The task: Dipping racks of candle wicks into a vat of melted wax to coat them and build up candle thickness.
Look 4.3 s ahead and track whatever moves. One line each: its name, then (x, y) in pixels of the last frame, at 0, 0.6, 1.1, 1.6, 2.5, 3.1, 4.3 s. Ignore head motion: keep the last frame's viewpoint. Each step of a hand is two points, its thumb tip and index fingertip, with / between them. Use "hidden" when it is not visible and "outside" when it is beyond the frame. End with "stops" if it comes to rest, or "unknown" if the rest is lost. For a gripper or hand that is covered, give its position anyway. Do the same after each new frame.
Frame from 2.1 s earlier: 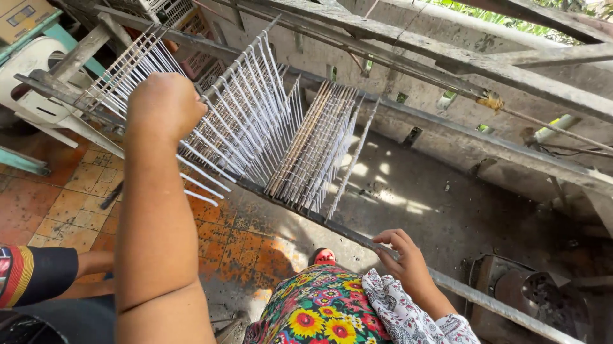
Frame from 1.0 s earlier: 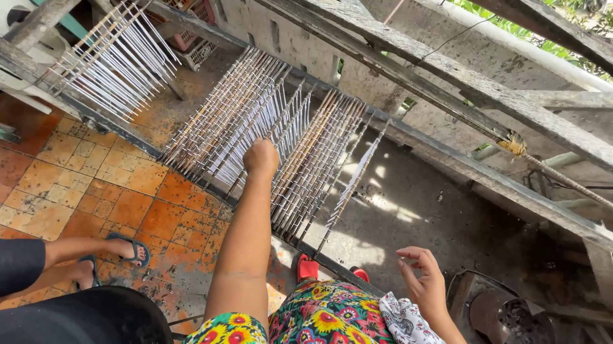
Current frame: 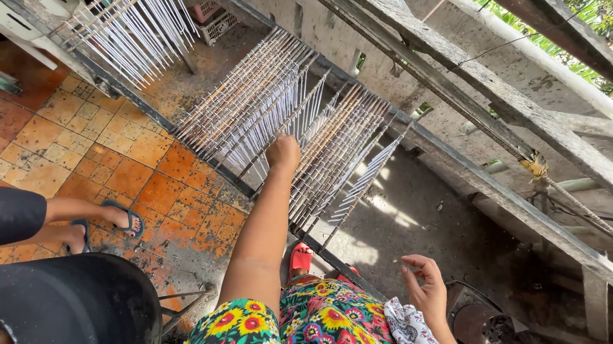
wooden rod with about ten thin white wicks: hidden hidden hidden (304, 144) (307, 137) (310, 135) (244, 274)
left hand: (289, 146)/(289, 151) (290, 147)/(289, 152) (291, 150)/(290, 152) (242, 162)/(242, 171) (266, 193)/(263, 194) (261, 191)/(259, 193) outside
right hand: (405, 268)/(403, 261) (404, 268)/(402, 260) (403, 266)/(401, 260) (396, 267)/(394, 260) (377, 259)/(374, 253) (370, 258)/(370, 251) (401, 312)/(395, 306)

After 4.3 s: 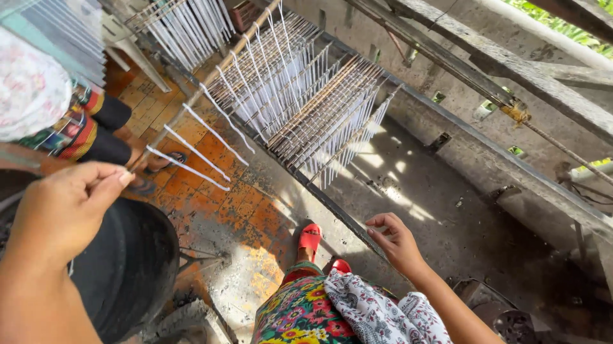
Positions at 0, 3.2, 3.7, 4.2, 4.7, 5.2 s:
wooden rod with about ten thin white wicks: (209, 96) (13, 310) outside outside outside outside
right hand: (370, 230)/(366, 226) (96, 199)/(99, 191) (35, 187)/(31, 186) (14, 161)/outside outside outside

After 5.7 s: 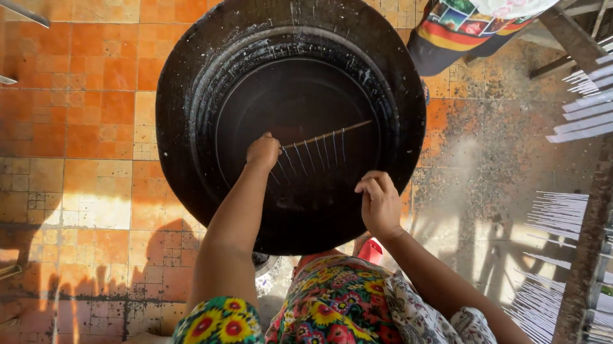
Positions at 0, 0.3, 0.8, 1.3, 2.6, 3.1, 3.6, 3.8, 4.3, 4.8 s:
wooden rod with about ten thin white wicks: (299, 146) (298, 141) (297, 142) (299, 141) (323, 198) (322, 209) (320, 219) (320, 221) (320, 205) (313, 220)
left hand: (278, 155)/(276, 153) (279, 148)/(278, 147) (281, 149)/(278, 149) (280, 147)/(277, 148) (252, 208)/(250, 204) (273, 244)/(247, 214) (274, 238)/(265, 220) (269, 228)/(262, 217) (269, 225)/(262, 214) (261, 244)/(254, 232)
right hand: (368, 187)/(360, 192) (367, 193)/(358, 197) (370, 191)/(359, 194) (368, 192)/(357, 196) (409, 184)/(405, 160) (407, 172)/(409, 165) (404, 190)/(407, 180) (402, 201)/(407, 189) (368, 268)/(358, 266) (344, 249)/(335, 227)

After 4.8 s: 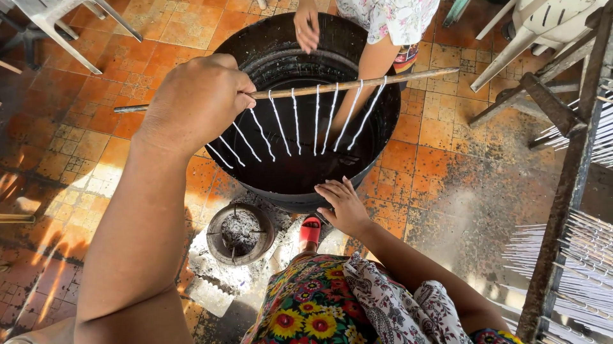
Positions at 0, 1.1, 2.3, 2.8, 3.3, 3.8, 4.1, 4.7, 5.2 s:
wooden rod with about ten thin white wicks: (289, 99) (295, 131) (303, 143) (299, 143) (286, 106) (270, 87) (266, 86) (270, 83) (270, 89)
left hand: (251, 101)/(249, 97) (272, 135)/(273, 133) (292, 139)/(292, 141) (287, 140)/(286, 143) (263, 106)/(263, 106) (243, 86)/(242, 76) (295, 70)/(293, 65) (321, 71)/(320, 77) (287, 75)/(283, 71)
right hand: (319, 208)/(315, 187) (340, 189)/(329, 189) (339, 168)/(330, 167) (330, 153)/(330, 148) (332, 109)/(329, 98) (333, 79)/(331, 71) (333, 77)/(330, 72) (336, 78)/(337, 69) (336, 78)/(333, 72)

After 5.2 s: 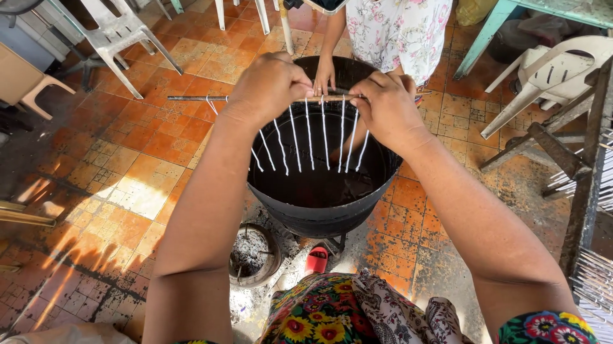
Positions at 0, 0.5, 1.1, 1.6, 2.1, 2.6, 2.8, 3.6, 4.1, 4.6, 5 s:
wooden rod with about ten thin white wicks: (299, 105) (303, 106) (312, 127) (323, 171) (324, 168) (321, 170) (319, 171) (313, 125) (308, 120) (310, 116) (313, 114)
left hand: (315, 93)/(312, 91) (291, 92)/(283, 86) (285, 131)/(284, 130) (306, 171)/(305, 169) (310, 167)/(309, 170) (308, 166)/(307, 172) (307, 167)/(306, 173) (290, 125)/(289, 123) (279, 115)/(273, 120) (275, 108)/(268, 118) (280, 112)/(276, 114)
right hand: (354, 101)/(352, 96) (355, 100)/(351, 97) (354, 122)/(353, 103) (368, 168)/(360, 158) (367, 171)/(356, 166) (368, 173)/(355, 169) (366, 169)/(356, 166) (331, 202)/(333, 204) (328, 209)/(337, 209) stops

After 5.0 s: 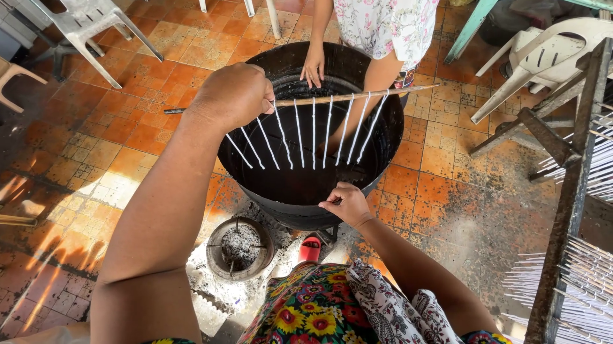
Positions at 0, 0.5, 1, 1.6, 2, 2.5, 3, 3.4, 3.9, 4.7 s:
wooden rod with about ten thin white wicks: (304, 108) (305, 115) (309, 134) (313, 165) (311, 161) (308, 164) (305, 147) (301, 128) (305, 123) (307, 122)
left hand: (268, 106)/(264, 109) (270, 109)/(265, 118) (282, 137)/(280, 138) (296, 166)/(294, 165) (297, 156)/(297, 162) (296, 158)/(296, 166) (287, 149)/(284, 146) (278, 127)/(274, 120) (283, 157)/(277, 158) (291, 186)/(288, 191)
right hand: (320, 203)/(331, 205) (321, 203)/(330, 205) (324, 197)/(330, 200) (352, 171)/(346, 168) (349, 177)/(341, 171) (334, 181)/(339, 174) (336, 150)/(336, 143) (334, 128)/(333, 122) (336, 118)/(338, 112) (340, 120)/(343, 115)

